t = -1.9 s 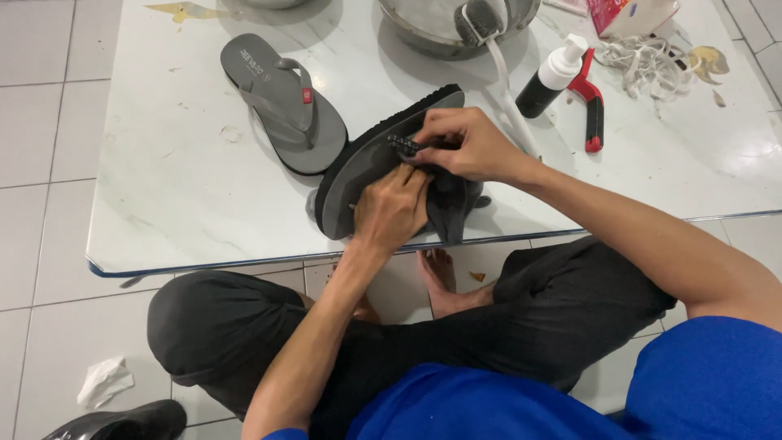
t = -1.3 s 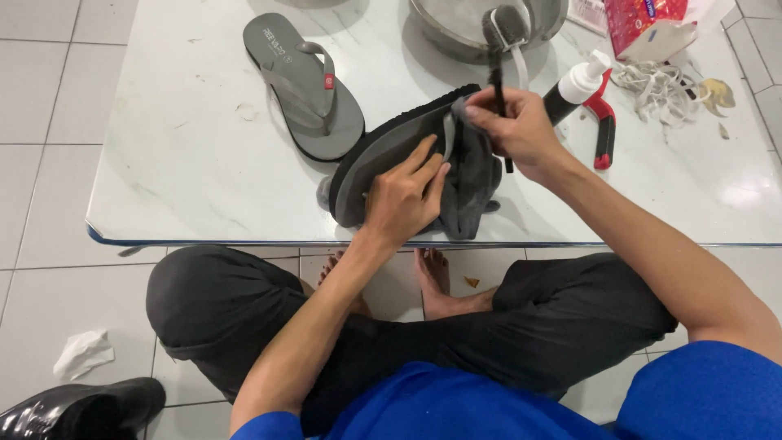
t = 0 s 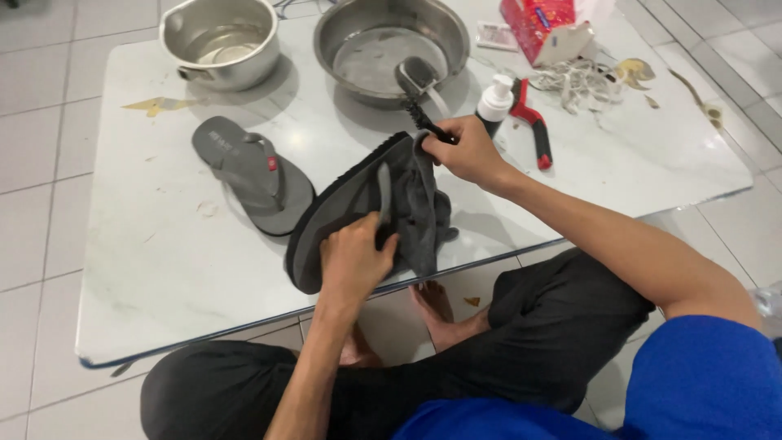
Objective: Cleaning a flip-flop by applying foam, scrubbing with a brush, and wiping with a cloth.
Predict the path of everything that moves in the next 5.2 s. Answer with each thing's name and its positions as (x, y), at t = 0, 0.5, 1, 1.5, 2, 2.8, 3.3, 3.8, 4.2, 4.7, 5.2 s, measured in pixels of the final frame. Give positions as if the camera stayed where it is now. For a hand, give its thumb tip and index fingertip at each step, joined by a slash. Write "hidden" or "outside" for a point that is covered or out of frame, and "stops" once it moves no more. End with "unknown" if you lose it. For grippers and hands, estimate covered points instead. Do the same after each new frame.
grey flip-flop: (348, 205) (303, 181) (337, 188) (353, 180) (338, 202) (366, 233) (393, 235) (381, 249) (366, 234) (364, 234) (356, 233)
small black brush: (437, 131) (457, 111) (407, 149) (400, 164) (419, 170) (446, 149) (433, 128) (426, 135) (433, 134) (387, 151) (387, 151)
grey cloth: (422, 214) (373, 238) (373, 238) (373, 238) (373, 238) (373, 238) (373, 238) (373, 238) (294, 244) (301, 249) (301, 249)
black foam bottle with white pump: (492, 105) (492, 105) (492, 105) (492, 105) (492, 105) (492, 105) (492, 105) (492, 105) (492, 105) (492, 105) (445, 123)
left hand: (393, 241)/(380, 227) (347, 204)/(345, 187) (339, 227)/(351, 211) (367, 217)/(341, 191) (383, 224)/(378, 226) (375, 255)/(333, 179) (384, 245)/(364, 200) (375, 240)/(378, 249) (368, 227)/(372, 235) (357, 224)/(364, 239) (374, 229)/(374, 231)
right hand: (419, 140)/(425, 153) (438, 120)/(438, 118) (374, 158)/(384, 159) (387, 161)/(404, 167) (384, 176)/(407, 186) (393, 178)/(397, 184) (394, 156)/(406, 171) (391, 164)/(401, 174) (423, 123)/(418, 135) (437, 133)/(428, 117) (446, 107)/(457, 85)

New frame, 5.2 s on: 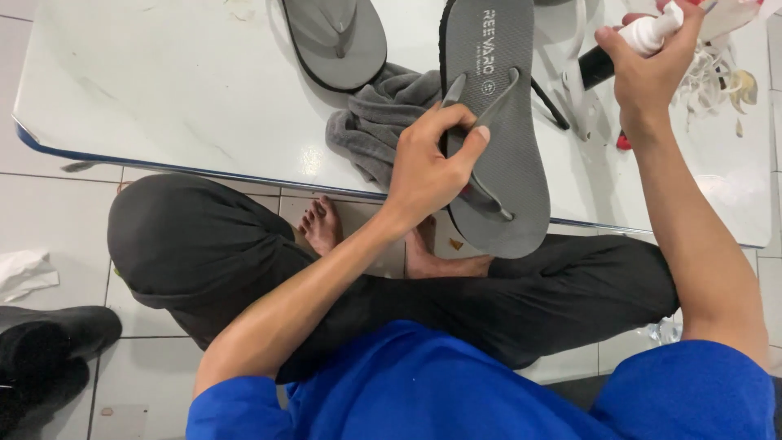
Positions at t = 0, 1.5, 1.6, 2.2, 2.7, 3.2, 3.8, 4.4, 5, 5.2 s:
grey flip-flop: (495, 128) (511, 92) (511, 92) (511, 92) (511, 92) (479, 116) (463, 117) (471, 117) stops
black foam bottle with white pump: (626, 46) (585, 125) (558, 136) (535, 188) (722, 83) (651, 89) (523, 98) (525, 91) (667, 19) (663, 32)
left hand: (481, 135)/(477, 136) (553, 181)/(531, 96) (534, 183)/(506, 133) (461, 224)/(518, 211) (516, 140)/(513, 99) (457, 135)/(458, 124) (458, 136)/(450, 126) (467, 137)/(451, 133) (451, 137)/(452, 114) (450, 137)/(450, 116)
right hand: (604, 31)/(645, 7) (595, 69)/(585, 60) (564, 83)/(560, 78) (580, 158)/(582, 141) (644, 130)/(700, 32) (648, 25)/(581, 89) (490, 98)/(509, 108) (494, 77)/(504, 92) outside outside

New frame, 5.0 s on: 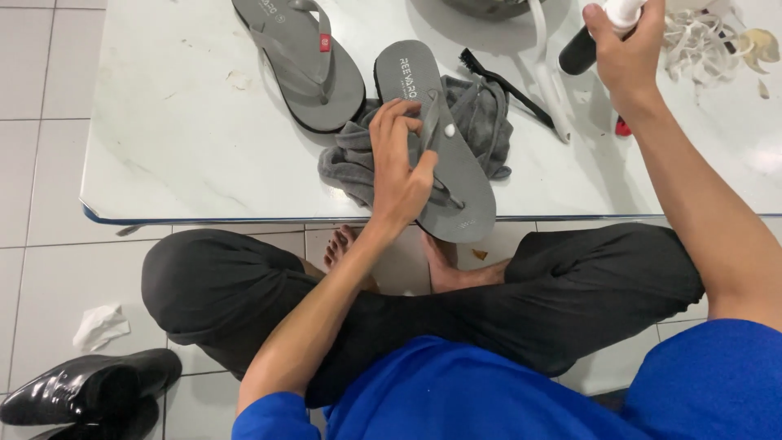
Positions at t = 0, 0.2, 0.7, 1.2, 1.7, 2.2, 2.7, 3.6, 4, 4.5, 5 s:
grey flip-flop: (437, 142) (436, 144) (442, 151) (440, 169) (442, 166) (443, 168) (437, 166) (361, 156) (372, 147) (425, 155) (425, 157)
small black brush: (507, 88) (507, 88) (499, 74) (463, 145) (470, 141) (468, 149) (462, 171) (458, 145) (457, 132) (459, 160) (421, 180)
grey cloth: (360, 156) (360, 156) (360, 156) (360, 156) (360, 156) (360, 156) (360, 156) (583, 135) (478, 172) (459, 192) (459, 192)
black foam bottle with white pump: (605, 27) (594, 39) stops
left hand: (429, 158)/(426, 138) (428, 158)/(425, 140) (441, 155)/(434, 143) (443, 164)/(446, 149) (445, 166)/(447, 153) (443, 167)/(442, 155) (441, 168)/(445, 149) (367, 120)/(344, 123) (368, 115)/(344, 121) (426, 152)/(427, 125) (423, 164)/(432, 121)
right hand: (596, 10)/outside (606, 2)/outside (544, 79)/(528, 64) (527, 116)/(516, 118) (527, 124)/(515, 124) (522, 129)/(512, 134) (521, 142)/(506, 148) (711, 94)/(709, 49) (504, 186)/(486, 111) (544, 118)/(538, 113) (467, 151)/(478, 137)

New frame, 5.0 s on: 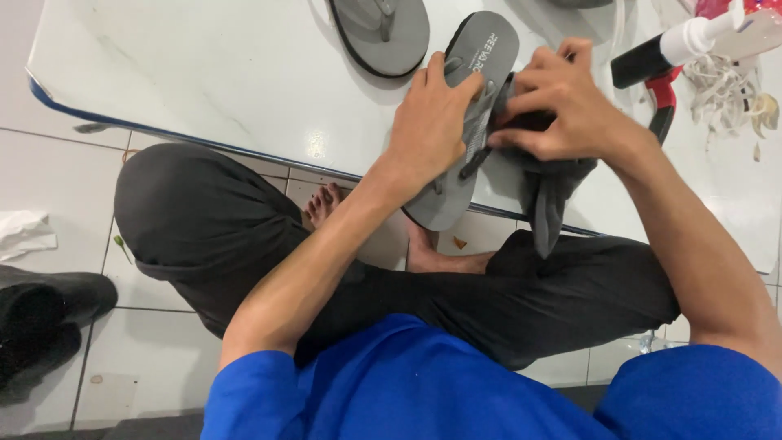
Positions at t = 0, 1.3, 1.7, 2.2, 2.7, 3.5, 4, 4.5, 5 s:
grey flip-flop: (464, 125) (465, 127) (466, 126) (464, 130) (464, 129) (466, 136) (475, 140) (476, 135) (462, 140)
small black brush: (491, 147) (496, 138) (499, 138) (497, 142) (511, 122) (520, 119) (513, 137) (494, 161) (502, 136)
left hand: (446, 133)/(474, 89) (440, 131)/(460, 114) (442, 133)/(461, 115) (443, 135)/(460, 120) (443, 134)/(460, 119) (457, 138)/(468, 122) (463, 142)/(474, 126) (460, 136)/(474, 123) (456, 143)/(463, 127)
right hand: (500, 133)/(516, 121) (507, 134)/(522, 123) (510, 136)/(529, 125) (505, 145)/(520, 134) (513, 127)/(533, 114) (515, 123)/(543, 110) (517, 133)/(543, 120) (507, 142)/(532, 129) (501, 140)/(527, 131)

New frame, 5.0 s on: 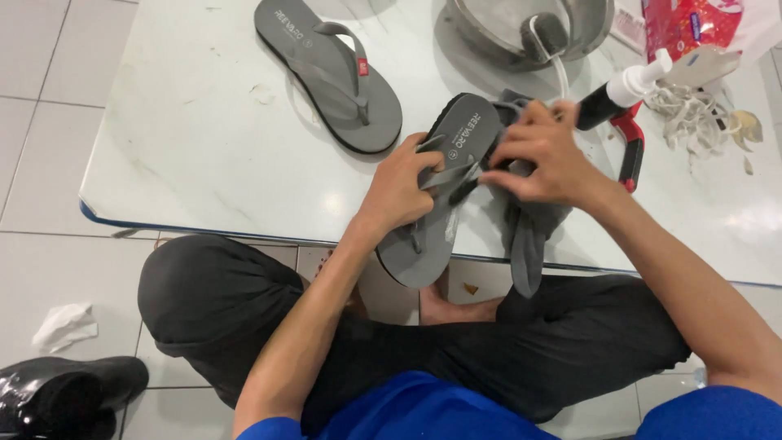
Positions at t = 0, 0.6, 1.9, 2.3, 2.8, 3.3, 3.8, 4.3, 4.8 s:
small black brush: (477, 181) (472, 196) (488, 163) (472, 219) (498, 155) (487, 184) (477, 209) (483, 164) (489, 160)
right hand: (476, 185)/(499, 174) (483, 193)/(499, 182) (491, 177)/(507, 160) (477, 204)/(492, 189) (495, 161)/(519, 150) (494, 177)/(511, 165) (481, 200)/(501, 189) (482, 172)/(506, 161) (495, 172)/(510, 159)

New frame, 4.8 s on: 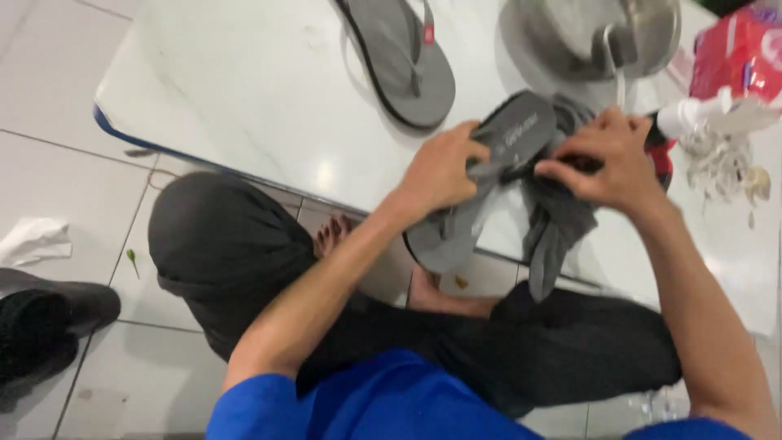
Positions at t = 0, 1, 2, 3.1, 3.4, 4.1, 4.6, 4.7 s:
small black brush: (528, 169) (481, 215) (514, 173) (507, 187) (519, 190) (498, 220) (528, 181) (499, 215)
left hand: (464, 185)/(475, 176) (453, 190)/(458, 176) (458, 190)/(468, 175) (461, 201)/(463, 188) (461, 202)/(465, 190) (469, 184)/(479, 175) (481, 186)/(494, 177) (480, 185)/(493, 178)
right hand: (532, 182)/(548, 172) (501, 198)/(515, 192) (524, 180)/(544, 171) (518, 191)/(532, 186) (527, 189)/(541, 187) (522, 204)/(534, 200) (527, 190)/(546, 185) (517, 197)/(534, 193)

